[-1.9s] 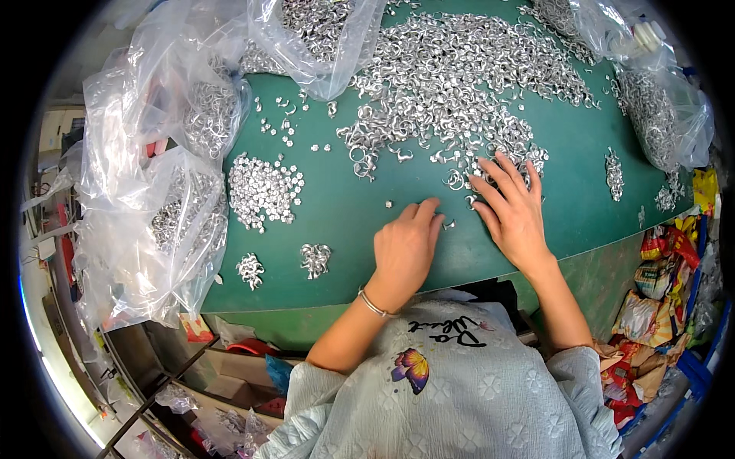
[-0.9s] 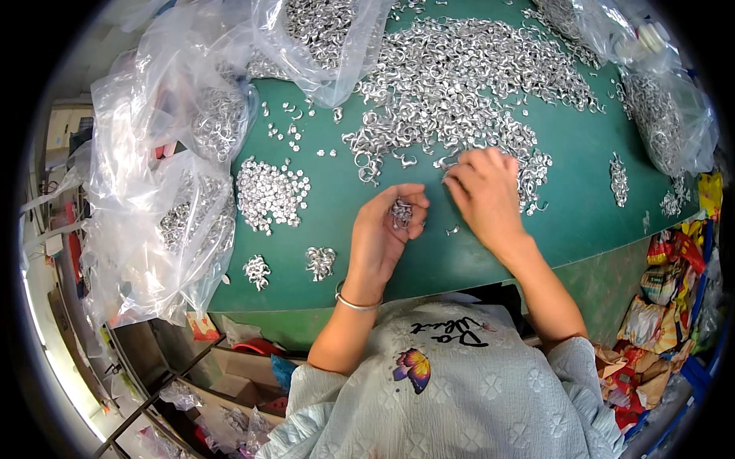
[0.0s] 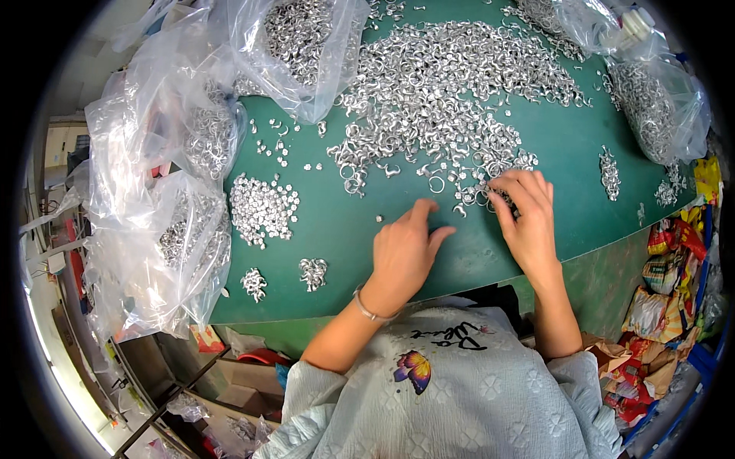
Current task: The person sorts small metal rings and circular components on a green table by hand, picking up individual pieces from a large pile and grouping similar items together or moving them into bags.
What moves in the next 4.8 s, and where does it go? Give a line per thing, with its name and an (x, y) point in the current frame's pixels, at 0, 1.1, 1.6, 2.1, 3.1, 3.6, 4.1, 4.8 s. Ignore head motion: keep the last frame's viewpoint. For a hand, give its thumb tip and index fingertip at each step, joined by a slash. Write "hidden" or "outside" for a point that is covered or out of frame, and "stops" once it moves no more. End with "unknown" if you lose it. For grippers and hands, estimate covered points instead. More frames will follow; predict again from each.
handful of curved silver metal pieces: hidden (402, 235) (407, 225) (411, 216) (372, 209) (347, 222) hidden hidden
left hand: (449, 233)/(433, 210) (420, 217)/(416, 209) (439, 191)/(436, 174) (434, 201)/(426, 187) (393, 184)/(403, 185) (359, 196)/(370, 192) (366, 199)/(351, 183) (354, 196)/(354, 191)
right hand: (495, 195)/(495, 186) (486, 189)/(483, 191) (513, 153)/(499, 154) (461, 181)/(462, 173) (444, 179)/(442, 173) (399, 170)/(402, 169) (390, 177)/(395, 170) (411, 160)/(394, 172)

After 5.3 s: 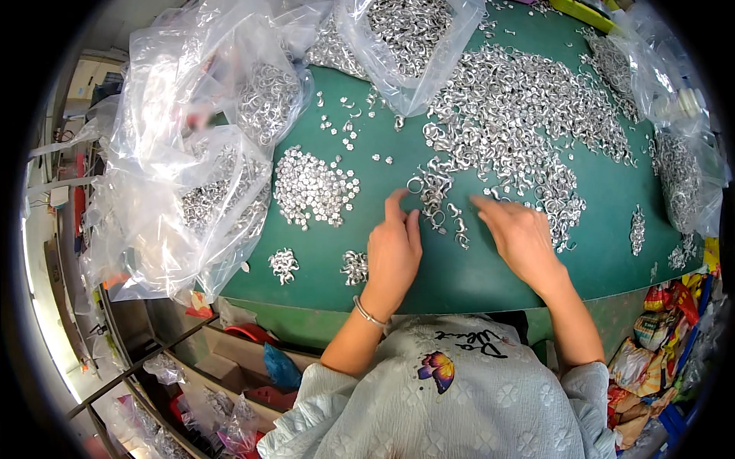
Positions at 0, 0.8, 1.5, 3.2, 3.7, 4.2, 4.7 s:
handful of curved silver metal pieces: hidden hidden hidden (407, 240) (428, 277) (439, 279) (448, 290)
left hand: (416, 214)/(407, 195) (425, 218)/(424, 200) (409, 197)/(416, 189) (405, 213)/(416, 225) (429, 246)/(448, 246) (425, 240)/(463, 252) (439, 248)/(469, 255)
right hand: (486, 217)/(474, 186) (539, 187)/(522, 194) (703, 250)/(698, 248) (490, 215)/(495, 208) (501, 243)/(493, 238) (489, 269)/(488, 264) (469, 274)/(457, 261)

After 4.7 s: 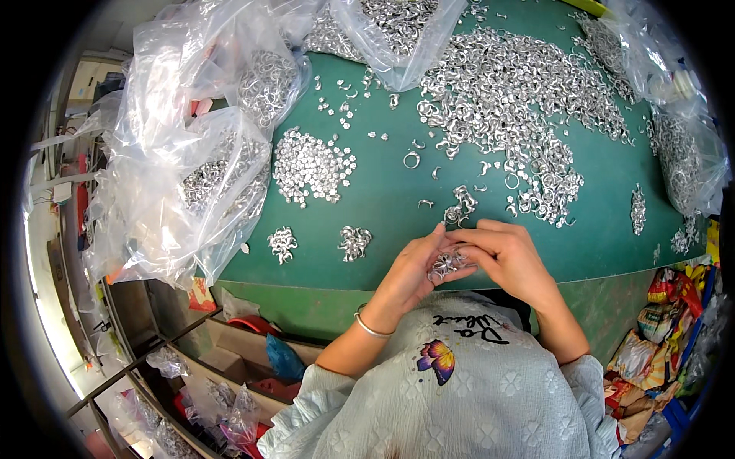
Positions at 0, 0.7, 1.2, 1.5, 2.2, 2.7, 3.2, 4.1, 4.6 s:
left hand: (435, 222)/(467, 231) (467, 252)/(484, 242) (463, 251)/(476, 251) (461, 239)/(475, 244) (422, 213)/(419, 206) (416, 212)/(409, 196) (419, 216)/(410, 207) (435, 221)/(426, 206) (434, 221)/(426, 210)
right hand: (466, 248)/(454, 236) (475, 260)/(475, 249) (480, 259)/(481, 259) (511, 249)/(502, 254) (484, 224)/(485, 215) (478, 207)/(478, 192) (457, 217)/(455, 208) (446, 202)/(447, 193) (553, 193)/(558, 183)

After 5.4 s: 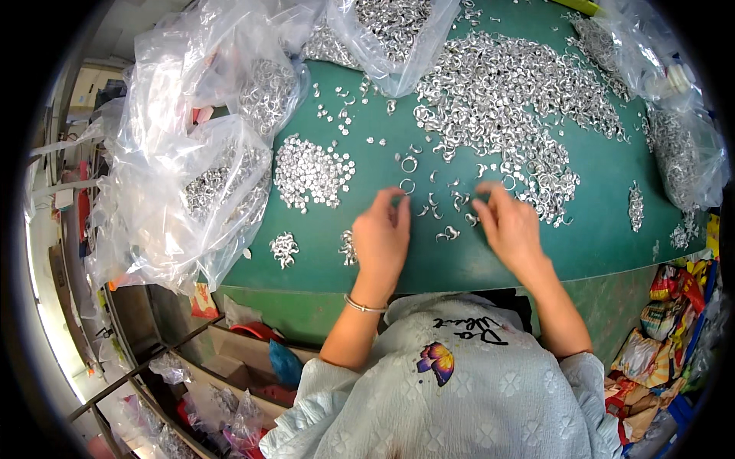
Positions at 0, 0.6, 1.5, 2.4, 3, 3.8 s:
left hand: (405, 202)/(399, 196) (429, 211)/(430, 204) (421, 228)/(418, 222) (437, 250)/(451, 248) (447, 243)/(459, 245) (422, 262)/(436, 264)
right hand: (476, 207)/(483, 196) (462, 189)/(460, 179) (463, 208)/(460, 196) (497, 236)/(489, 254) (524, 233)/(527, 239) (300, 238)/(303, 228)

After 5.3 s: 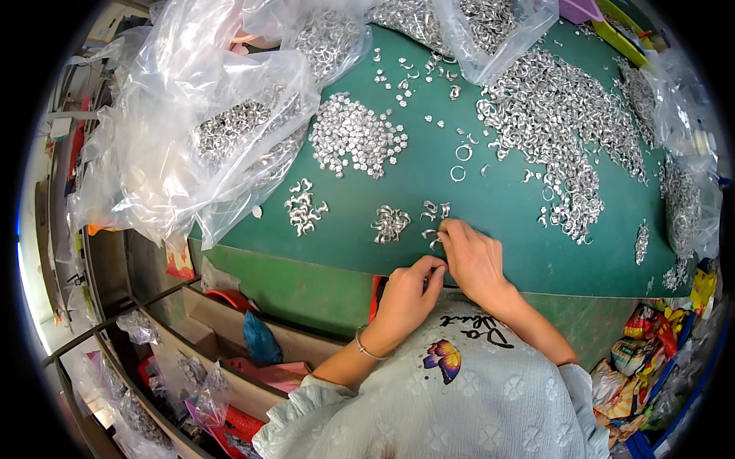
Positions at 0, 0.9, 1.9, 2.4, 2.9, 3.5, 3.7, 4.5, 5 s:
handful of curved silver metal pieces: hidden hidden (486, 254) (475, 254) (463, 254) (422, 232) (406, 223) (392, 223) (392, 223)
left hand: (439, 270)/(441, 267) (424, 251)/(422, 239) (479, 215)/(511, 227) (479, 226)/(496, 225) (467, 225)/(488, 208) (392, 202)/(400, 197) (388, 209)/(394, 190) (549, 232)/(573, 199) (521, 199)/(536, 188)
right hand: (446, 234)/(451, 228) (459, 219)/(460, 209) (563, 234)/(549, 228) (628, 238)/(628, 230) (629, 228)/(632, 220) (440, 233)/(452, 190) (424, 255)/(415, 211) outside (538, 230)/(565, 200)

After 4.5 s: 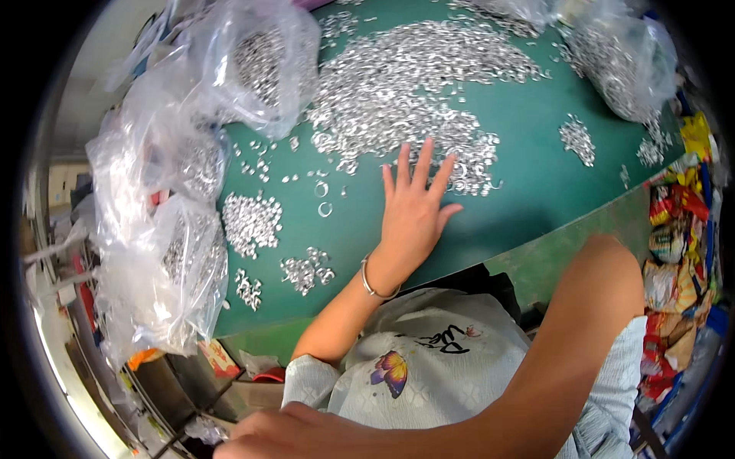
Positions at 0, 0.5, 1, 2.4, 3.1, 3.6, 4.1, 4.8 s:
left hand: (455, 201)/(454, 157) (408, 188)/(416, 169) (410, 213)/(413, 195) (452, 165)/(465, 144) (369, 180)/(374, 161) (436, 193)/(438, 169) (428, 196)/(431, 175) (402, 175)/(410, 163)
right hand: outside (445, 205)/(455, 160) (496, 150)/(495, 137) (524, 131)/(514, 132) (451, 141)/(456, 129) (478, 152)/(472, 148) (499, 137)/(488, 141) (428, 149)/(432, 140)

